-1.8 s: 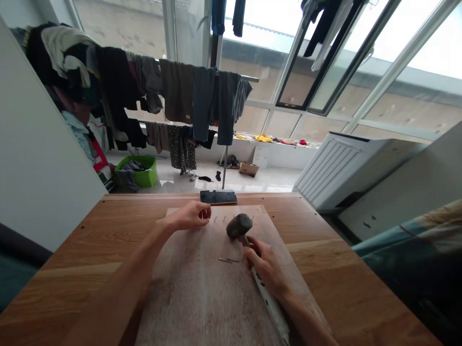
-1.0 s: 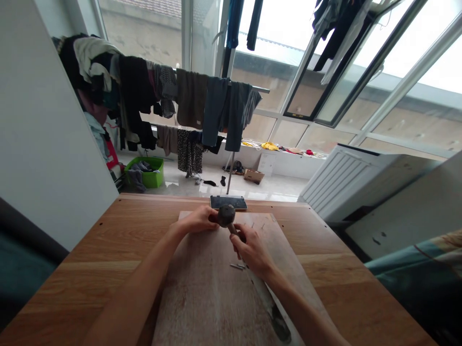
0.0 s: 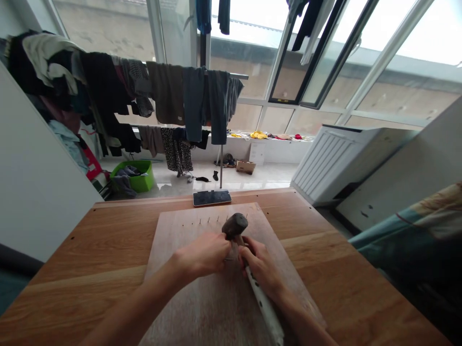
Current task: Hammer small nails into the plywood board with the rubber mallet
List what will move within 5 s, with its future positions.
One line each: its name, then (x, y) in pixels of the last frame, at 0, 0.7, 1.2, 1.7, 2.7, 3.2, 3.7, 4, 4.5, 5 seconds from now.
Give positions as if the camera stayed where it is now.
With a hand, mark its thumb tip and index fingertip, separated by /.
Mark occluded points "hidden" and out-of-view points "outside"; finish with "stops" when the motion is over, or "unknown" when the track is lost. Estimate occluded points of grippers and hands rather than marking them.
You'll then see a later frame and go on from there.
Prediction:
black rubber mallet with white handle: (247, 259) (244, 261) (245, 260) (226, 244) (247, 261) (242, 263) (248, 261) (248, 259) (223, 250) (218, 252)
small metal nail: (201, 240) (189, 219) (192, 223) stops
small metal nail: (218, 263) (218, 263) (218, 263) (218, 263) (209, 247) (204, 239) (183, 225) stops
left hand: (220, 264)/(223, 264) (183, 222)/(187, 224) (191, 226)/(194, 225) (192, 226)/(194, 225) (223, 268)/(223, 269) (200, 244)/(206, 246) (183, 222)/(185, 221) (179, 225)/(184, 224) (183, 225)/(188, 218) (184, 226)/(188, 217)
right hand: (238, 246)/(237, 253) (236, 249)/(229, 249) (235, 249)/(230, 249) (208, 232)/(203, 231) (238, 248)/(234, 251) (237, 250)/(230, 248) (236, 250)/(230, 250) (234, 249)/(229, 247) (204, 238)/(199, 236) (201, 241)/(196, 241)

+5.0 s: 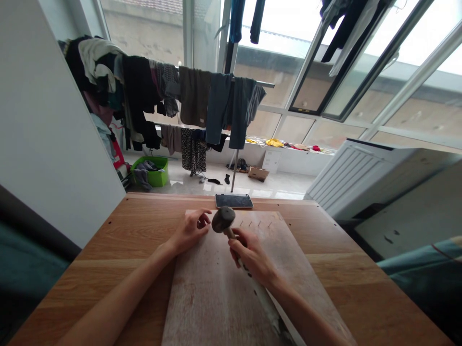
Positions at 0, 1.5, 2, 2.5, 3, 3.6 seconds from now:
black rubber mallet with white handle: (240, 255) (270, 287) stops
plywood board: (242, 278) (319, 275) (258, 280) (250, 280) stops
small metal nail: (209, 225) (288, 225) (288, 225) (214, 228) hidden hidden
left hand: (209, 224)/(213, 216) (284, 309)/(300, 280) (198, 279)/(205, 266) (213, 228)/(215, 224) (224, 227)/(225, 225) (235, 227)/(239, 227)
right hand: (230, 241)/(224, 241) (427, 328)/(397, 311) (351, 295)/(342, 275) (272, 221)/(266, 222) (260, 223)/(257, 228) (243, 224)/(242, 231)

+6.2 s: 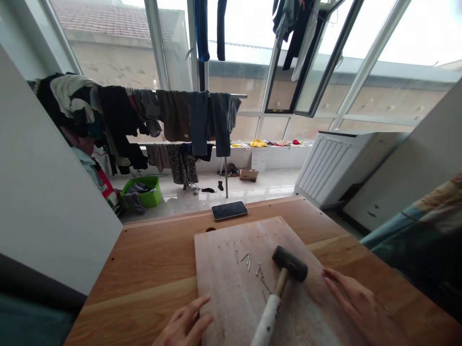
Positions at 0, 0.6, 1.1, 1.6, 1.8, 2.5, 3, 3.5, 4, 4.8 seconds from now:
black rubber mallet with white handle: (279, 288) (309, 276) (319, 257) (333, 268) (337, 276) (326, 247) (323, 251) (341, 257) (342, 256) (345, 254)
plywood board: (260, 284) (276, 273) stops
small metal nail: hidden hidden hidden hidden hidden (279, 225) (283, 225) (282, 225) (288, 228) (288, 228)
left hand: (210, 336)/(215, 318) (253, 252)/(251, 259) (254, 260)/(252, 265) (250, 256)/(251, 253) (248, 252)/(251, 246) (276, 224)/(280, 223) (279, 224)/(284, 224) (280, 225)/(282, 225) (285, 239)/(280, 235) (274, 257)/(283, 257)
right hand: (333, 287)/(322, 279) (295, 281)/(286, 279) (306, 270)/(303, 269) (308, 261)/(300, 248) (306, 260)/(299, 247) (294, 226)/(291, 223) (294, 227)/(289, 228) (304, 234)/(298, 235) (308, 231)/(300, 229) (311, 231)/(308, 235)

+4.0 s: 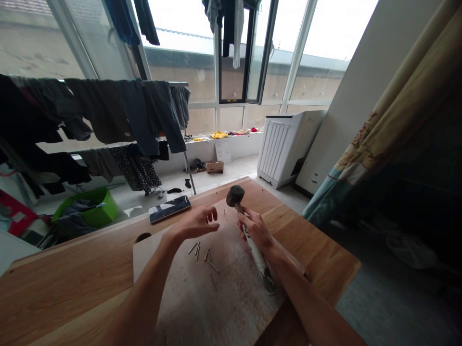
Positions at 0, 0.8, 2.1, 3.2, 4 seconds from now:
left hand: (220, 227)/(217, 224) (209, 249)/(219, 245) (216, 219)/(219, 214) (217, 257)/(213, 254) (203, 227)/(207, 229)
right hand: (237, 213)/(233, 213) (239, 212)/(240, 217) (232, 220)/(229, 225) (231, 221)/(228, 220) (231, 222)/(227, 220)

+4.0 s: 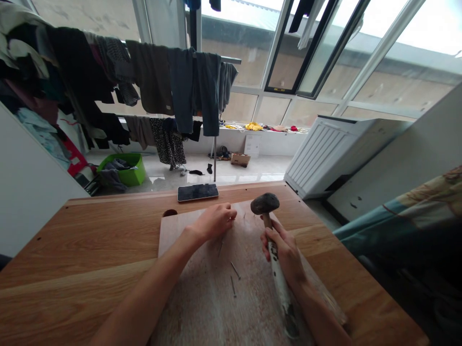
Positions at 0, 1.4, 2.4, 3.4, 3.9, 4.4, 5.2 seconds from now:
black rubber mallet with white handle: (272, 246) (261, 254) (262, 249) (253, 253) stops
left hand: (229, 220)/(232, 223) (234, 220)/(238, 211) (222, 221)/(225, 217) (225, 219)/(229, 211) (224, 223)/(222, 216) (216, 241)/(222, 240) (213, 220)/(218, 219)
right hand: (265, 227)/(258, 222) (248, 232)/(246, 234) (252, 228)/(251, 231) (243, 234)/(235, 228) (245, 233)/(238, 229) (246, 232)/(241, 230) (246, 232)/(243, 234)

